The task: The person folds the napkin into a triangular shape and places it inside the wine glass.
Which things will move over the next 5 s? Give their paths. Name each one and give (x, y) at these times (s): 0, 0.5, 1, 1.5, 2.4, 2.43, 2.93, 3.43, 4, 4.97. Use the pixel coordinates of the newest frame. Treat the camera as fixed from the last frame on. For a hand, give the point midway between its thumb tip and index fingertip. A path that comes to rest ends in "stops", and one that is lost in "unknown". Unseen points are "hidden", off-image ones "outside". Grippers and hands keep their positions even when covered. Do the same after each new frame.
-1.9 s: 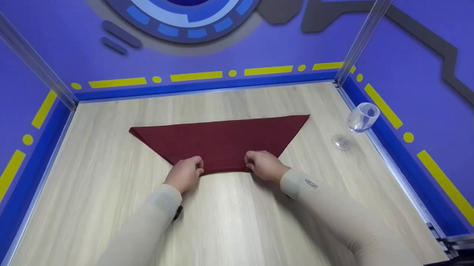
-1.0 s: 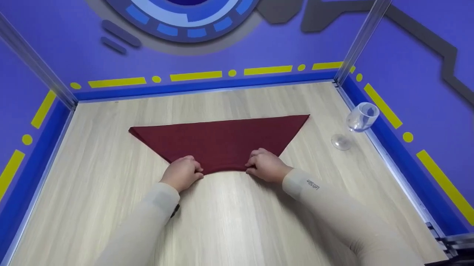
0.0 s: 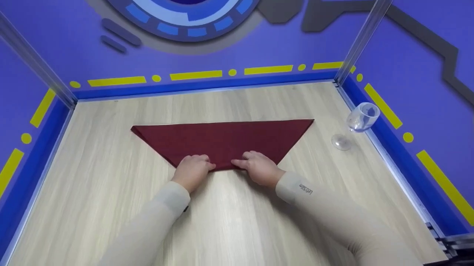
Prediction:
left hand: (214, 170) (219, 175) (219, 170) (219, 166) (225, 167) (225, 166) (223, 162) (222, 161) (226, 165) (219, 160)

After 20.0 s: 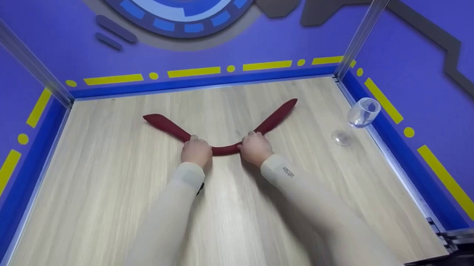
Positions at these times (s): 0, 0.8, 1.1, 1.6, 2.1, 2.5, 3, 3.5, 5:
dark red cloth napkin: (226, 150) (225, 153) (225, 154) (224, 155) (224, 156) (224, 157) (224, 158) (222, 141) (219, 131)
left hand: (210, 152) (213, 148) (215, 146) (217, 146) (217, 145) (218, 146) (218, 147) (223, 147) (229, 148)
right hand: (246, 148) (242, 149) (241, 148) (239, 148) (236, 147) (234, 148) (233, 150) (229, 151) (248, 126)

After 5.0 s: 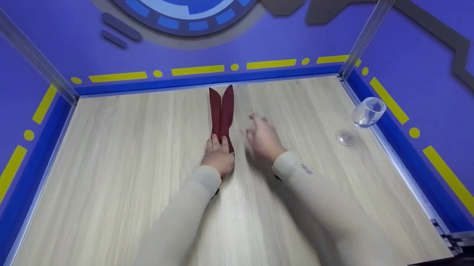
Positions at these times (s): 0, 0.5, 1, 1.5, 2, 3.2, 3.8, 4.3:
clear wine glass: (362, 119) (362, 119) (362, 119) (362, 119) (362, 118) (349, 117) (314, 110) (282, 110)
right hand: (252, 125) (328, 86) (383, 88) (383, 97) (371, 104) (353, 109) (315, 104) (283, 105)

